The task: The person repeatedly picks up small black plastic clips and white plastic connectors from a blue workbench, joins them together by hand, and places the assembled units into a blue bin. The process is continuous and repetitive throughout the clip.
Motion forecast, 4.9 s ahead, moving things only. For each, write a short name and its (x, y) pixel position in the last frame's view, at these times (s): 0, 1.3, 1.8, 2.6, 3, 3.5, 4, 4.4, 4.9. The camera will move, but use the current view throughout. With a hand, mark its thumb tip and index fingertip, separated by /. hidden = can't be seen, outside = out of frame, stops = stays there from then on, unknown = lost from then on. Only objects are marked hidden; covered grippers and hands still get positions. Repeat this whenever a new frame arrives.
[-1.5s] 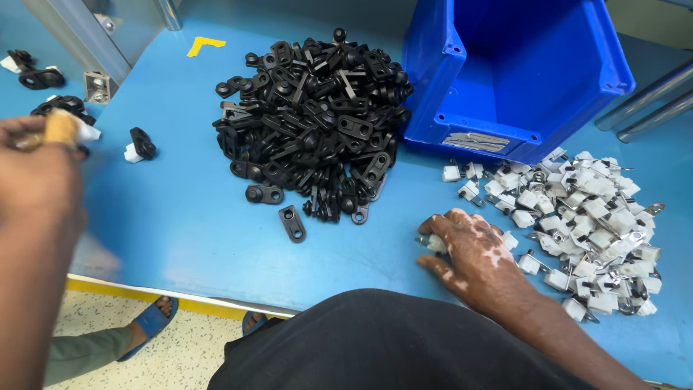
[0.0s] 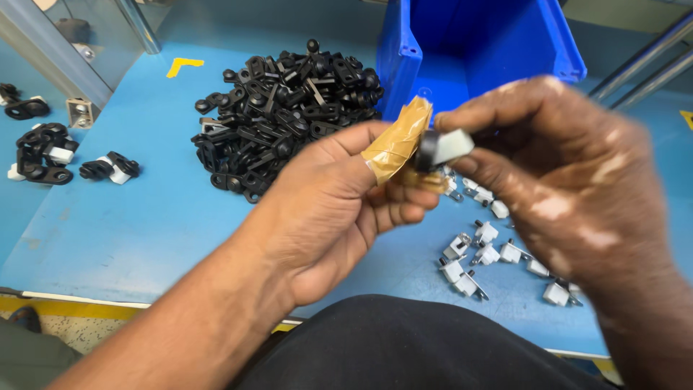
black plastic clip: (426, 152) (482, 146) hidden hidden outside outside (94, 218) (202, 229) hidden
white plastic connector: (453, 146) (531, 115) (551, 96) (59, 192) outside (43, 311) (131, 236) (212, 208) hidden
bunch of assembled black and white clips: (43, 154) (43, 154) (43, 154) (43, 154) (43, 154) (43, 154) (43, 154) (43, 154) (62, 144)
left hand: (401, 139)/(421, 148) (452, 130)/(475, 77) (446, 120)/(450, 60) outside outside outside (47, 195)/(128, 166) (180, 218)/(187, 195) (138, 158)/(110, 131)
right hand: (454, 159)/(456, 128) (506, 145)/(567, 103) (495, 105)/(554, 78) outside outside outside (123, 286)/(140, 138) (256, 264)/(260, 182) (411, 271)/(435, 234)

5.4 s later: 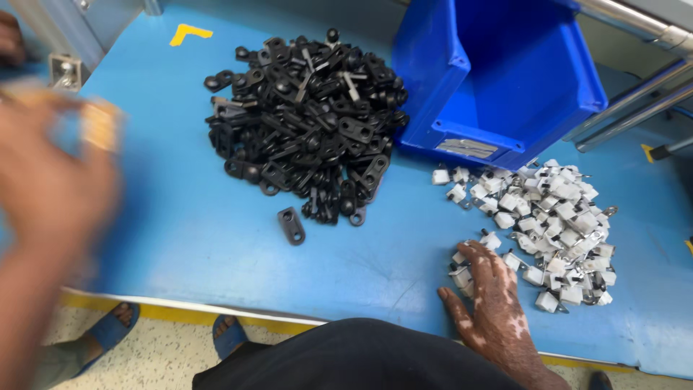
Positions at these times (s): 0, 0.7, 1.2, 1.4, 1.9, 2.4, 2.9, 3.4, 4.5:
black plastic clip: (291, 225) (317, 223) (366, 238) (377, 247) (382, 253) (391, 217) (406, 224) (404, 227) (394, 226)
small bunch of white connectors: (463, 273) (437, 249) (420, 202) (427, 218) (440, 233) (444, 240) (471, 244) (479, 243) (476, 224)
white plastic connector: (441, 175) (441, 175) (441, 175) (441, 175) (441, 175) (432, 169) (446, 189) (460, 209) (447, 208)
left hand: (113, 121)/(79, 113) (309, 220)/(311, 196) (372, 224)/(382, 211) (389, 232)/(393, 202) (412, 232)/(415, 201) (426, 185)/(408, 160) (444, 226)/(450, 206) (436, 240)/(440, 213) (419, 200)/(417, 206)
right hand: (443, 292)/(460, 245) (425, 279)/(464, 221) (406, 216)/(422, 185) (410, 236)/(431, 189) (425, 242)/(433, 208) (426, 252)/(438, 224) (452, 255)/(465, 229) (459, 251)/(472, 229) (467, 227)/(477, 195)

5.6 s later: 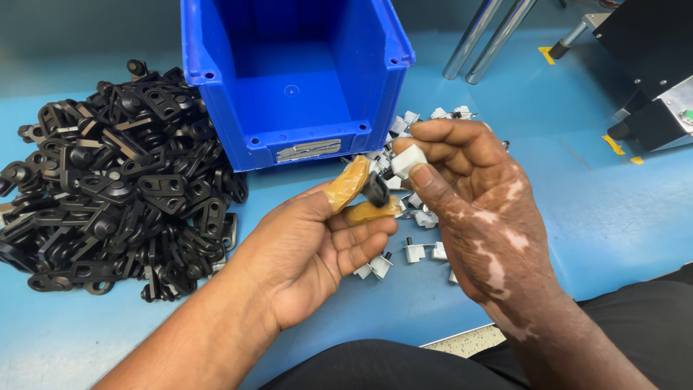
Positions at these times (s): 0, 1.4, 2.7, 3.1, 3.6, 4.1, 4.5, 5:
black plastic clip: (376, 188) (402, 193) (431, 143) (434, 125) (430, 173) (404, 275) (301, 45) (301, 45)
white plastic connector: (408, 161) (434, 161) (490, 155) (479, 146) (427, 204) (388, 285) (292, 82) hidden
left hand: (342, 179)/(372, 186) (395, 170)/(402, 155) (413, 147)/(408, 98) (410, 146)/(419, 88) (393, 195)/(404, 155) (316, 277)/(311, 252) (115, 147)/(109, 123) (81, 153)/(51, 127)
right hand: (413, 172)/(420, 131) (430, 189)/(457, 147) (446, 161)/(461, 137) (450, 162)/(463, 135) (411, 249)/(459, 212) (379, 311)/(386, 265) (351, 247)/(363, 206) (329, 240)/(328, 224)

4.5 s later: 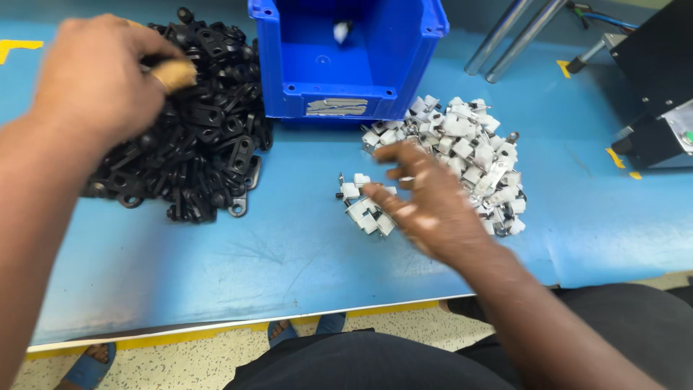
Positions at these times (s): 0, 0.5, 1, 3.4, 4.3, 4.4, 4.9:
black plastic clip: hidden (137, 36) (290, 199) (363, 191) (410, 171) (411, 171) (421, 185)
white plastic connector: hidden hidden (373, 141) (364, 144) (412, 107) (414, 106) (422, 128)
left hand: (171, 69)/(168, 47) (149, 62)/(131, 31) (281, 196)/(285, 185) (355, 160)/(368, 172) (394, 133)/(419, 136) (396, 131)/(420, 136) (402, 168)/(419, 147)
right hand: (368, 194)/(382, 162) (345, 194)/(345, 180) (383, 155)/(377, 149) outside (558, 74)/(525, 78) (566, 68)/(545, 72) (431, 130)/(422, 121)

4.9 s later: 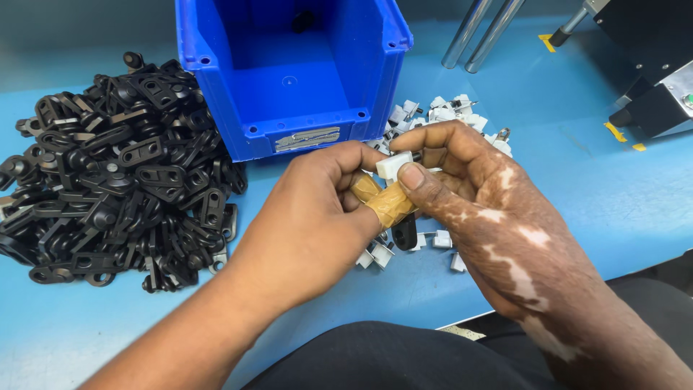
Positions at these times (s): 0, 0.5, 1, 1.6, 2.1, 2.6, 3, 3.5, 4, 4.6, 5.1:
black plastic clip: (404, 227) (423, 235) (438, 229) (421, 197) (416, 161) (423, 161) (432, 164) (446, 145) hidden hidden (461, 107)
white plastic connector: (394, 166) (437, 170) (511, 207) (496, 175) (448, 167) (448, 143) (473, 132) (488, 130) (518, 115) (462, 133) (455, 138)
left hand: (380, 212)/(395, 184) (414, 212)/(422, 188) (416, 204)/(444, 206) (385, 193)/(417, 168) (395, 164)/(427, 167) (404, 155)/(418, 113) (425, 125)/(427, 107) (417, 140)/(431, 105) (448, 107)/(437, 73) (455, 96)/(452, 40) (427, 107)/(429, 82)
right hand: (403, 173)/(393, 155) (457, 165)/(446, 151) (549, 194)/(514, 180) (500, 191)/(498, 152) (457, 183)/(456, 149) (440, 165)/(457, 124) (448, 155)/(492, 108) (460, 137)/(513, 103) (470, 111)/(488, 100) (444, 132)/(482, 96) (435, 162)/(493, 122)

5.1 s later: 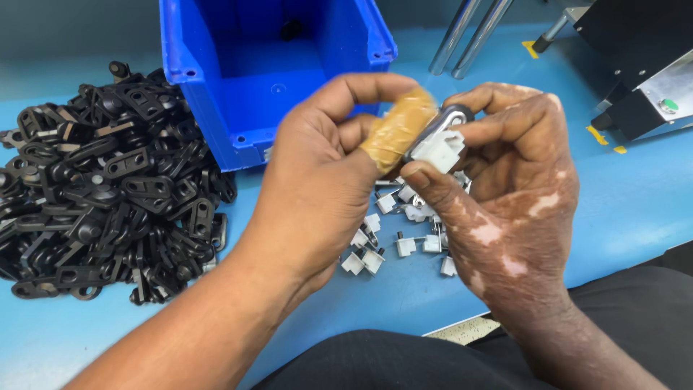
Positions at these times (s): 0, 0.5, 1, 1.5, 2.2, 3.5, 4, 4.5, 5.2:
black plastic clip: (442, 121) (394, 283) (261, 34) stops
white plastic connector: (439, 151) (384, 286) (257, 26) stops
black plastic clip: hidden hidden hidden (303, 217) (409, 212) (462, 175) (469, 119) hidden hidden
white plastic connector: hidden hidden (333, 215) (339, 226) (442, 197) (517, 154) (527, 130) (523, 122) (418, 189)
left hand: (407, 124)/(409, 98) (334, 224)/(337, 218) (132, 164)/(109, 138) (291, 219)/(307, 190) (385, 191)/(407, 200) (431, 147)/(430, 118) (424, 126)/(427, 75) (457, 96)/(450, 36) (402, 179)/(407, 136)
right hand: (416, 178)/(472, 139) (386, 292)/(391, 266) (358, 219)/(363, 203) (339, 240)/(337, 218) (442, 219)/(449, 181) (491, 188)/(549, 138) (478, 133)/(534, 99) (469, 131)/(490, 100) (391, 221)/(447, 175)

